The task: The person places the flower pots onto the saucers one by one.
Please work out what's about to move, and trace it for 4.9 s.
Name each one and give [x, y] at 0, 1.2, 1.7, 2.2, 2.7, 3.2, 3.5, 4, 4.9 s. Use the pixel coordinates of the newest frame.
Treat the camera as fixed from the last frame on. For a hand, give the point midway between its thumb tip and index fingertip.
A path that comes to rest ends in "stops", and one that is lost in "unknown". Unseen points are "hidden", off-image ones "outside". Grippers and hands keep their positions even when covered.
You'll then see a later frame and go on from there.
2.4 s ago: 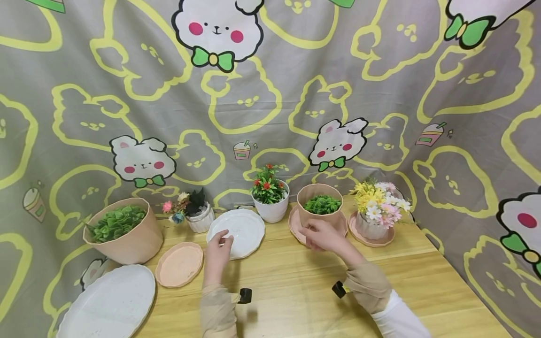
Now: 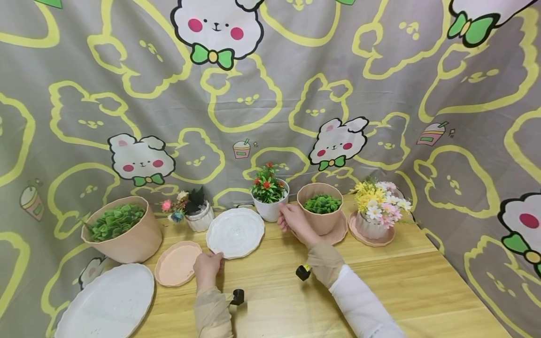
white pot with red flowers: [270, 201] [270, 201] [269, 200] [265, 197] [257, 196] [254, 199] [250, 202] [246, 208] [242, 216]
right hand: [278, 211] [276, 205] [276, 206] [274, 204] [269, 204] [266, 206] [264, 207] [260, 213] [255, 221]

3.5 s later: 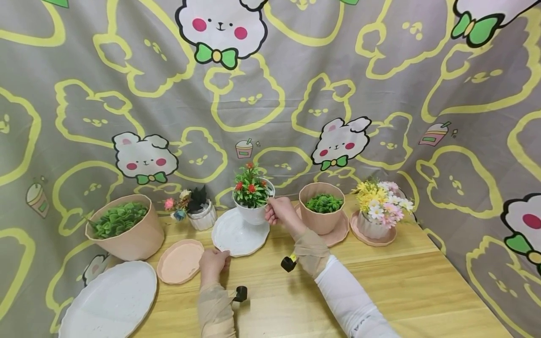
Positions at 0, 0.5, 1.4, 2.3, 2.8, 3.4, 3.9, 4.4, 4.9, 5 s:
white pot with red flowers: [253, 201] [249, 207] [244, 215] [244, 216] [244, 216] [244, 216] [244, 216] [245, 216] stops
right hand: [267, 206] [262, 212] [257, 220] [255, 222] [257, 221] [266, 223] [269, 236] [271, 242] [275, 242] [276, 242]

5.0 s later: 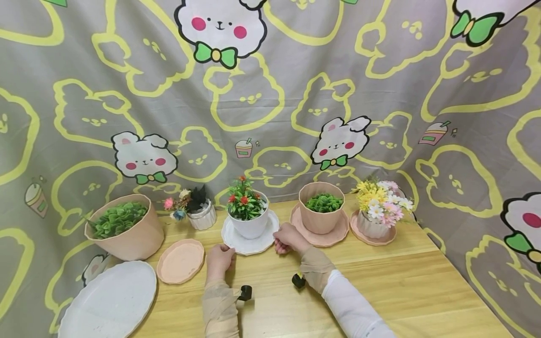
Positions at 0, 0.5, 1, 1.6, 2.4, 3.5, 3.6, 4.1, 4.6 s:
left hand: [231, 253] [235, 251] [236, 249] [226, 245] [212, 244] [185, 251] [184, 251] [178, 251] [162, 249]
right hand: [276, 242] [279, 241] [281, 240] [277, 240] [268, 246] [252, 254] [252, 254] [244, 258] [238, 262]

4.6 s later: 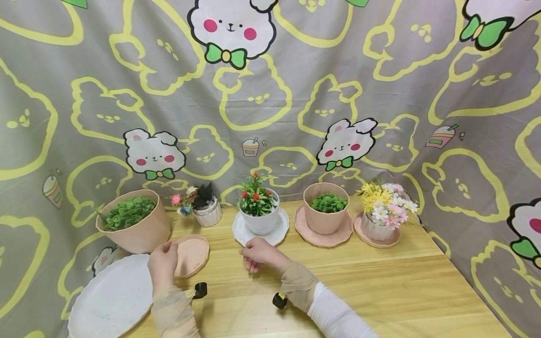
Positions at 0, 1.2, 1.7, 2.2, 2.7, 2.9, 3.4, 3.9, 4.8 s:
small pink saucer: [186, 256] [186, 256] [187, 256] [189, 257] [197, 257] [200, 258] [207, 259] [212, 261] [213, 261]
left hand: [169, 244] [166, 244] [169, 245] [173, 244] [182, 247] [184, 247] [189, 248] [190, 249] [183, 249]

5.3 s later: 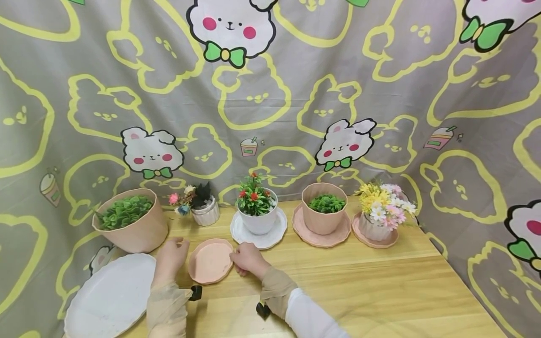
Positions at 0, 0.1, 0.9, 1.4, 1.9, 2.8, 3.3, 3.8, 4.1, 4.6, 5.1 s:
left hand: [182, 241] [184, 237] [197, 225] [199, 223] [200, 222] [206, 214] [206, 211] stops

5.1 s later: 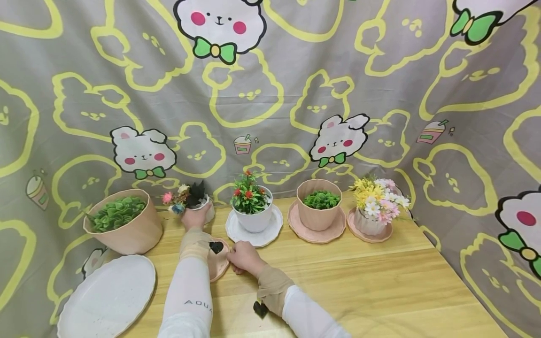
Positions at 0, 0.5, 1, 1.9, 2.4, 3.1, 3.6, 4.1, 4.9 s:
small white ribbed pot with dark leaves and flowers: [198, 207] [198, 207] [198, 206] [196, 203] [196, 202] [196, 202] [196, 205] [194, 210] [191, 220]
left hand: [200, 206] [199, 208] [199, 208] [194, 202] [194, 200] [195, 201] [197, 206] [193, 207] [189, 216]

